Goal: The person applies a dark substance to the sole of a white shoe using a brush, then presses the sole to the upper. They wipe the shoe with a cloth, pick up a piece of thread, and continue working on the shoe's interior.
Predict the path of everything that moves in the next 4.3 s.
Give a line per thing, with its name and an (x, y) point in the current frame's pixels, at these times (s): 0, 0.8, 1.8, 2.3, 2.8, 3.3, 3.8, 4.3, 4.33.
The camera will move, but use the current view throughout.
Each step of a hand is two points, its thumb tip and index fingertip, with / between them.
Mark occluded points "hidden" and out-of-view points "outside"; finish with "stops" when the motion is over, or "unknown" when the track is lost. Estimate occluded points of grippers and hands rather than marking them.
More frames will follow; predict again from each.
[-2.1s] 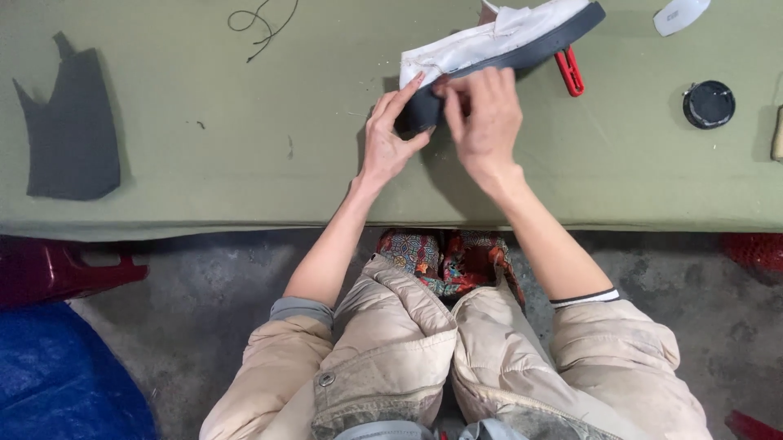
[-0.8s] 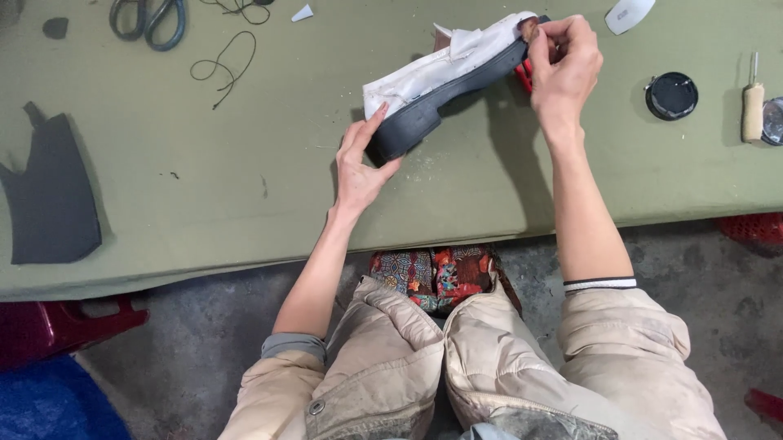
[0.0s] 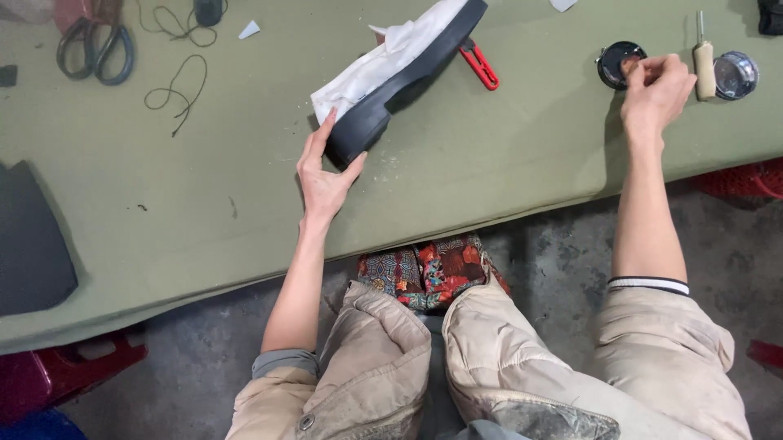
small brown sponge applicator: (631, 65) (619, 61) (329, 140) (353, 111) (387, 86) (415, 67) (466, 27) (486, 11) (490, 14)
right hand: (646, 67)/(642, 69) (634, 60)/(633, 61) (331, 136)/(346, 141) (361, 105)/(372, 113) (394, 82)/(407, 91) (423, 62)/(434, 73) (481, 23)/(484, 34) (497, 13)/(501, 26) (499, 13)/(502, 27)

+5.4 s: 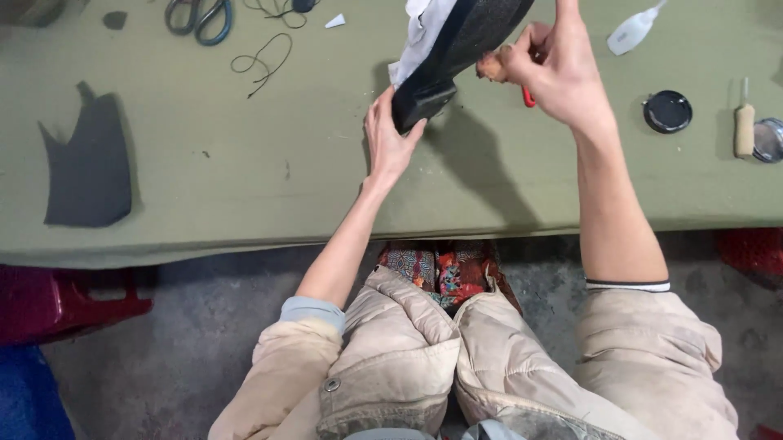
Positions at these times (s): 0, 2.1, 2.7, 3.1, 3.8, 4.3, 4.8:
white loafer with black sole: (450, 43) (447, 31) (454, 31) (439, 31) (414, 47) (402, 48) (412, 45)
small brown sponge applicator: (492, 66) hidden hidden outside (471, 11) (455, 18) (575, 69)
left hand: (421, 120)/(393, 86) (474, 34)/outside (477, 39)/outside (460, 35)/outside (412, 27)/outside (397, 17)/outside (408, 9)/outside

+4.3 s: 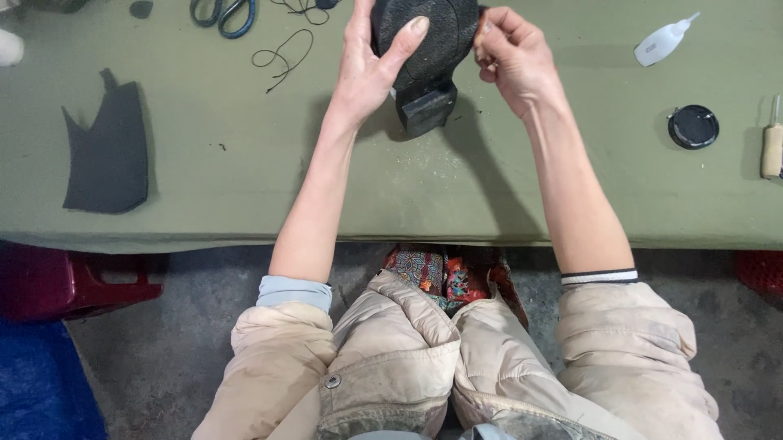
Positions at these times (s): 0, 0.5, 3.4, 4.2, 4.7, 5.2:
white loafer with black sole: (426, 51) (436, 48) (442, 49) (426, 58) stops
small brown sponge applicator: (481, 22) (601, 79) hidden (482, 51) (469, 73) (459, 86)
left hand: (423, 20)/outside (435, 12)/outside (451, 54)/(434, 5) (427, 42)/(410, 1) stops
right hand: (475, 31)/(480, 33) (615, 71)/(610, 73) unknown

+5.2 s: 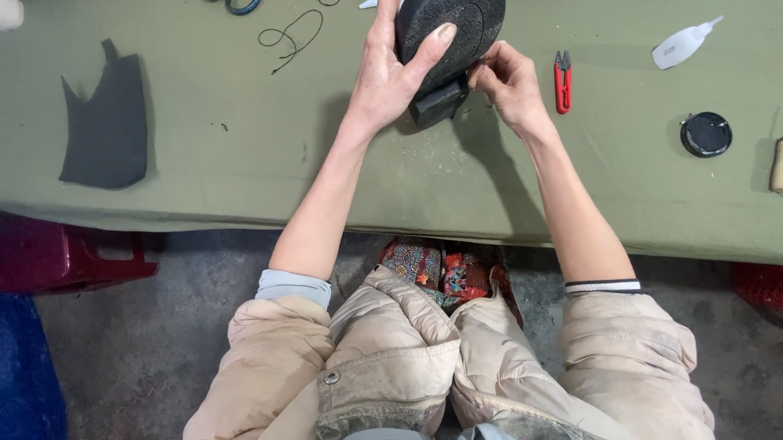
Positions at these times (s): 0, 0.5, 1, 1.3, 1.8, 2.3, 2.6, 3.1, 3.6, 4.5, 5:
white loafer with black sole: (447, 46) (450, 47) (448, 44) (452, 43) (465, 43) (426, 47) (442, 89) (460, 100) (452, 102) (455, 54) (467, 66)
small brown sponge applicator: (472, 78) (475, 77) (470, 76) (472, 98) (712, 128) (727, 128) stops
left hand: (448, 28)/outside (451, 31)/outside (448, 27)/outside (451, 26)/outside (467, 15)/outside (490, 80)/(485, 36) (517, 161)/(534, 105) (419, 71)/(414, 40) (395, 72)/(409, 62) (379, 62)/(382, 62) (394, 84)/(393, 73)
right hand: (475, 68)/(478, 70) (476, 72)/(477, 78) (471, 81)/(468, 81) (492, 101)/(481, 96) (725, 137)/(739, 129) (626, 155)/(634, 139) (625, 153)/(625, 143) (623, 156)/(623, 146) (619, 157)/(621, 145) (621, 159)/(622, 148) (466, 85)/(479, 49)

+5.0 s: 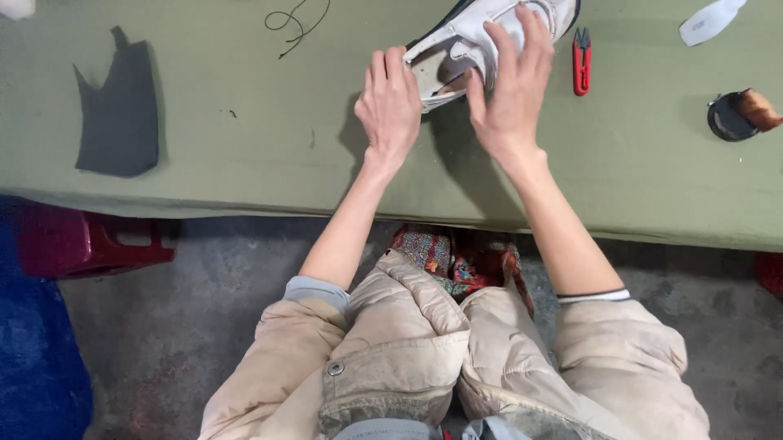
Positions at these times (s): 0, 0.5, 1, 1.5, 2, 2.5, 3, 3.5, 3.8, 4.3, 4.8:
white loafer with black sole: (480, 46) (472, 45) (481, 58) (478, 60) (482, 63) (486, 62) (488, 84) (487, 84) (486, 82) stops
left hand: (403, 67)/(401, 55) (423, 78)/(419, 70) (432, 97)/(432, 83) (432, 90)/(425, 77) (418, 73)/(416, 59) (426, 38)/(425, 32) (425, 111)/(436, 104) (424, 119)/(434, 110) (423, 115)/(432, 104) (429, 112)/(435, 74) (431, 109)/(445, 69)
right hand: (478, 67)/(492, 28) (513, 38)/(508, 32) (525, 64)/(515, 46) (518, 72)/(510, 42) (512, 66)/(506, 34) (507, 57)/(504, 33) (500, 107)/(493, 71) (501, 110)/(494, 71) (496, 102)/(487, 63) (505, 100)/(487, 58) (502, 100)/(485, 58)

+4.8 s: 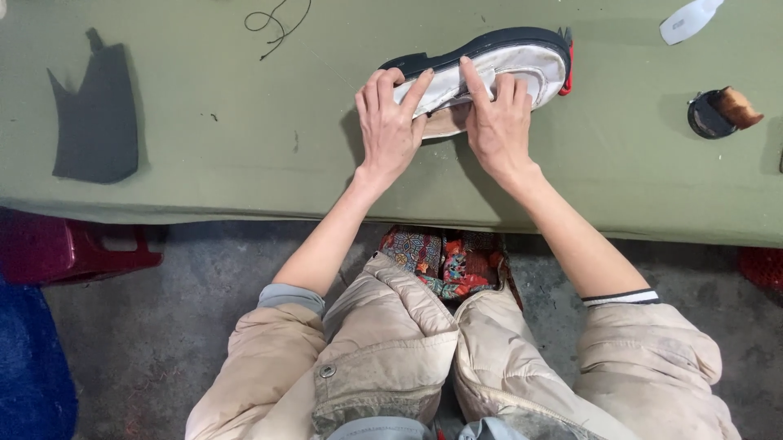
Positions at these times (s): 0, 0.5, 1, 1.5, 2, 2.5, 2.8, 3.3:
white loafer with black sole: (467, 81) (469, 80) (470, 99) (471, 102) (460, 69) (463, 68) (462, 67) (469, 56)
left hand: (416, 112)/(428, 72) (415, 109)/(428, 70) (420, 126)/(427, 105) (419, 124)/(427, 106) (415, 62)/(421, 39) (430, 35)/(440, 36) (424, 31)/(438, 32) (453, 37)/(454, 29)
right hand: (487, 102)/(467, 61) (489, 102)/(468, 59) (489, 120)/(471, 92) (489, 124)/(472, 91) (463, 62)/(463, 36) (461, 49)/(460, 35) (467, 36)/(463, 33) (483, 53)/(485, 17)

